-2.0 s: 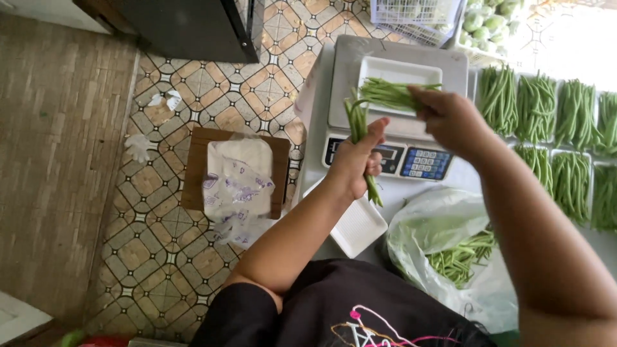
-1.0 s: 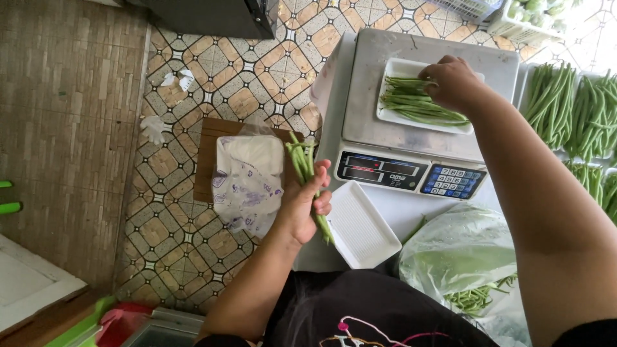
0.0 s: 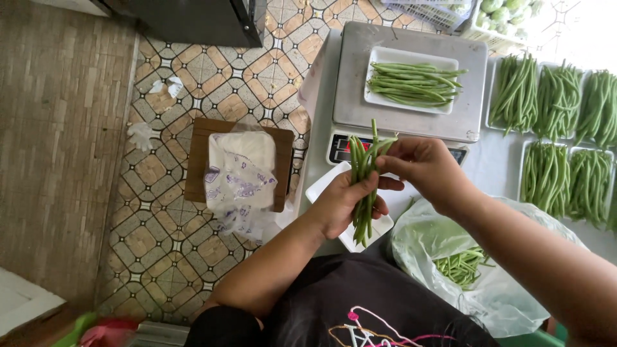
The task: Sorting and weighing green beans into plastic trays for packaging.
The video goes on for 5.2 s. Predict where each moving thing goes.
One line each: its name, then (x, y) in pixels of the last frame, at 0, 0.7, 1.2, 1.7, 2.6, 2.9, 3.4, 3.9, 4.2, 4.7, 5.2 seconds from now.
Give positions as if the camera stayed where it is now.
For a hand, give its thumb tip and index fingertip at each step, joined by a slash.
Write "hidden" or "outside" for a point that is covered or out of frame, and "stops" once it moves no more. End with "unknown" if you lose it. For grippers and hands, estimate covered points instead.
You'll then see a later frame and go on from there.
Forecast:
bunch of green beans: (363, 185) (370, 190) (363, 184) (382, 192) (383, 172) (336, 161) (299, 159) (293, 161) (291, 164) (293, 165) (331, 156)
few green beans: hidden (393, 179) (394, 186) (445, 180) (401, 168) (400, 134) (427, 52) (414, 58) (413, 61) stops
left hand: (378, 172)/(391, 175) (369, 166)/(389, 173) (368, 167)/(376, 181) (407, 187)/(417, 177) (395, 171)/(396, 163) (336, 136)/(347, 134) (297, 141)/(306, 139) (289, 142)/(297, 142) (287, 145)/(294, 145) (290, 146)/(297, 146) (331, 141)/(353, 140)
right hand: (371, 163)/(376, 166) (395, 163)/(401, 169) (403, 154)/(407, 162) (456, 143)/(455, 147) (405, 147)/(397, 147) (409, 116)/(396, 118) (400, 56)/(403, 56) (384, 55)/(387, 50) (391, 60)/(388, 55) (417, 44)/(411, 42) (385, 74)/(380, 71)

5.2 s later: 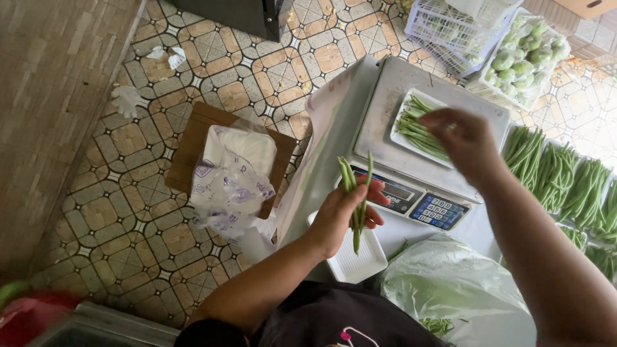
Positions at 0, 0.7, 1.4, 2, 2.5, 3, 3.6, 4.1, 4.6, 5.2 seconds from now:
bunch of green beans: (357, 200) (374, 244) (378, 252) (399, 228) (449, 222) (438, 229) (414, 238) (390, 237) (398, 250) (409, 278)
left hand: (363, 187)/(382, 188) (391, 227)/(402, 243) (402, 237)/(397, 267) (394, 218)/(422, 232) (398, 254)/(409, 245) (376, 218)/(380, 206) (410, 216)/(406, 211) (400, 211)/(394, 204) (397, 228)/(404, 230) (409, 257)/(442, 262)
right hand: (428, 128)/(423, 123) (385, 213)/(377, 202) (382, 219)/(382, 219) (420, 186)/(410, 191) (491, 189)/(480, 189) (473, 206)/(464, 199) (415, 217)/(414, 208) (396, 220)/(397, 211) (400, 235)/(395, 232) (433, 236)/(422, 245)

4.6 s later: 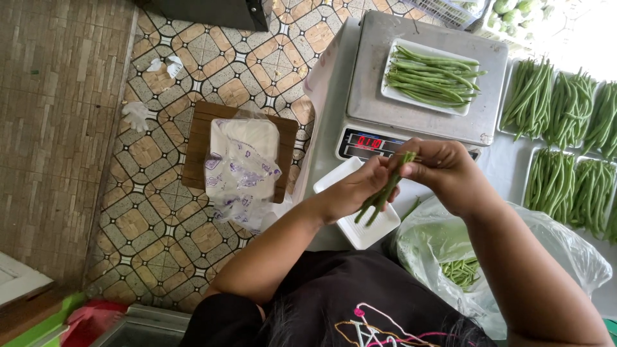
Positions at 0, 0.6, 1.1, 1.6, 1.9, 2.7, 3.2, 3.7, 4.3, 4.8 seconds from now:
bunch of green beans: (388, 187) (401, 210) (366, 152) (372, 110) (428, 60) (423, 63) (430, 64) (430, 64) hidden hidden
translucent plastic bag of green beans: (479, 265) (479, 265) (479, 265) (479, 265) (479, 265) (479, 265) (479, 265) (479, 265) (480, 260) (503, 271)
left hand: (385, 168)/(398, 173) (401, 193)/(436, 194) (371, 150)/(380, 150) (379, 123)/(370, 100) (371, 128)/(371, 113) (357, 136)/(358, 127) (354, 142)/(356, 132) (339, 146)/(341, 136) (499, 263)/(508, 260) (486, 239)/(547, 230)
right hand: (388, 172)/(383, 171) (420, 167)/(411, 179) (379, 164)/(375, 131) (380, 138)/(375, 125) (439, 74)/(445, 76) (435, 74)/(438, 61) (440, 66)/(433, 54) (485, 78)/(485, 54) (489, 304)/(490, 291) (548, 297)/(550, 277)

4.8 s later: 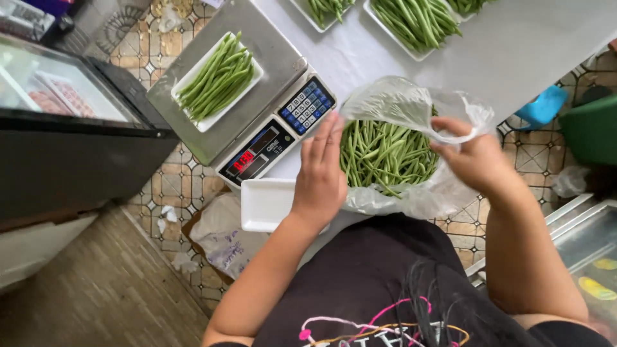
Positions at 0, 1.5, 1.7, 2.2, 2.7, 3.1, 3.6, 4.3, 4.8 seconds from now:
handful of green beans: hidden (414, 127) (411, 146) (384, 152) (400, 137) (371, 143) (366, 149) (375, 149) (374, 155)
left hand: (329, 165)/(340, 120) (355, 168)/(373, 120) (348, 160)/(359, 120) (348, 146)/(352, 136) (338, 150)/(350, 151) (360, 152)/(357, 145) (367, 148)/(351, 141) (360, 154)/(359, 152) (353, 158)/(353, 151)
right hand: (433, 145)/(429, 121) (394, 129)/(392, 130) (382, 155)/(382, 146) (361, 173)/(355, 161) (385, 148)/(373, 126) (362, 163)/(352, 144) (364, 178)/(346, 146) (363, 163)/(355, 141) (379, 155)/(376, 148)

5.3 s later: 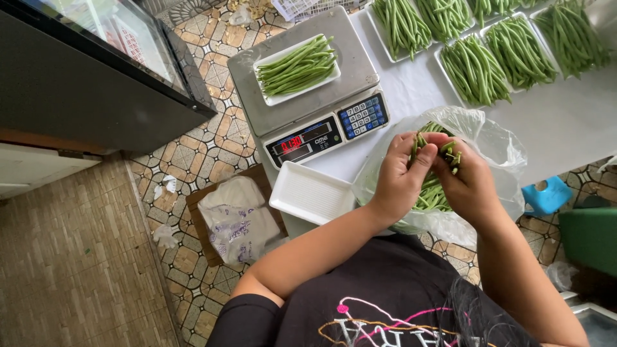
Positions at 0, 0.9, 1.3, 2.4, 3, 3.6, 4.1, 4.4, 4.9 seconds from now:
handful of green beans: (437, 152) (440, 150) (438, 150) (424, 148) (415, 142) (410, 133) (400, 140) (400, 144) (382, 148)
left hand: (434, 147)/(442, 139) (422, 138)/(437, 120) (425, 145)/(437, 126) (458, 163)/(442, 136) (444, 138)/(434, 131) (445, 145)/(444, 136) (429, 137)/(419, 119) (415, 134)/(418, 136) (389, 123)/(389, 144)
right hand: (425, 154)/(426, 148) (428, 152)/(431, 144) (423, 154)/(423, 148) (437, 151)/(444, 138) (432, 151)/(439, 152) (467, 165)/(452, 147) (414, 153)/(416, 150) (409, 155)/(409, 158) (479, 140)/(468, 124)

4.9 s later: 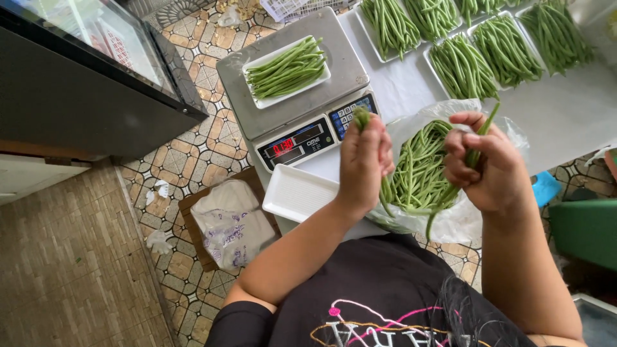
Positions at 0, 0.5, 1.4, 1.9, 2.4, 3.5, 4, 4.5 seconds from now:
handful of green beans: (372, 149) (397, 158) (380, 162) (371, 171) (343, 169) (330, 160) (262, 114) (274, 76)
left hand: (378, 124)/(379, 145) (420, 154)/(408, 158) (398, 174)/(399, 166) (392, 186)/(395, 174) (354, 139)/(369, 143) (307, 135)/(322, 139) (237, 114)/(255, 109) (258, 76)/(273, 72)
right hand: (467, 138)/(457, 123) (472, 133)/(467, 126) (493, 125)/(489, 110) (566, 106)/(570, 89) (410, 153)/(410, 147) (340, 181)/(333, 150) (279, 130)/(272, 117) (285, 77)/(278, 73)

